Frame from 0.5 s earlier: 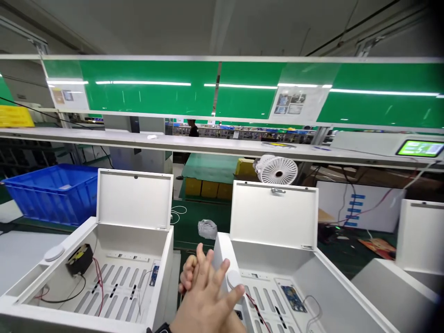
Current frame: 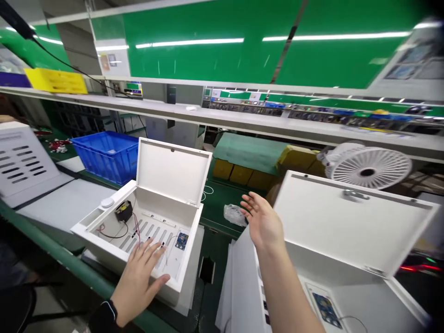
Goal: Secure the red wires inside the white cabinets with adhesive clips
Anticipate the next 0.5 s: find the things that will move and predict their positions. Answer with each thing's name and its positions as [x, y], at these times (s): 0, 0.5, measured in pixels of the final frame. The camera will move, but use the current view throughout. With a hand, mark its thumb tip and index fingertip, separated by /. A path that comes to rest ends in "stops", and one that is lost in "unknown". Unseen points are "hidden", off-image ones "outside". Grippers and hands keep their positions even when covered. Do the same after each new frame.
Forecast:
left hand: [164, 275]/[167, 251] [173, 299]/[154, 276]

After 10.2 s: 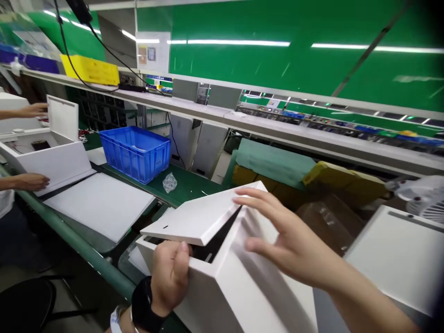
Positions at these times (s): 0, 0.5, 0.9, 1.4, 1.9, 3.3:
white cabinet with a hole in its hinged door: [222, 264] [217, 280] [228, 256] [237, 251] [238, 250] [225, 235]
left hand: [183, 241]/[185, 266] [212, 273]/[199, 296] outside outside/[173, 304] [199, 301]/[179, 280] [198, 296]/[184, 283]
right hand: [246, 236]/[238, 201] [232, 226]/[216, 224] [266, 165]/[271, 171] [298, 163]/[305, 157] [301, 167]/[309, 178] [287, 192]/[287, 187]

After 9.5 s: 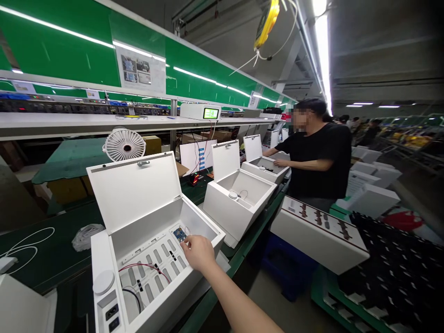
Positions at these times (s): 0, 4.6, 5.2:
white cabinet with a hole in its hinged door: [21, 310] [40, 299] [48, 314]
white cabinet with a metal door latch: [149, 254] [200, 214] [196, 212]
right hand: [183, 242]/[185, 243] [185, 254]/[181, 246] [187, 249]/[187, 240]

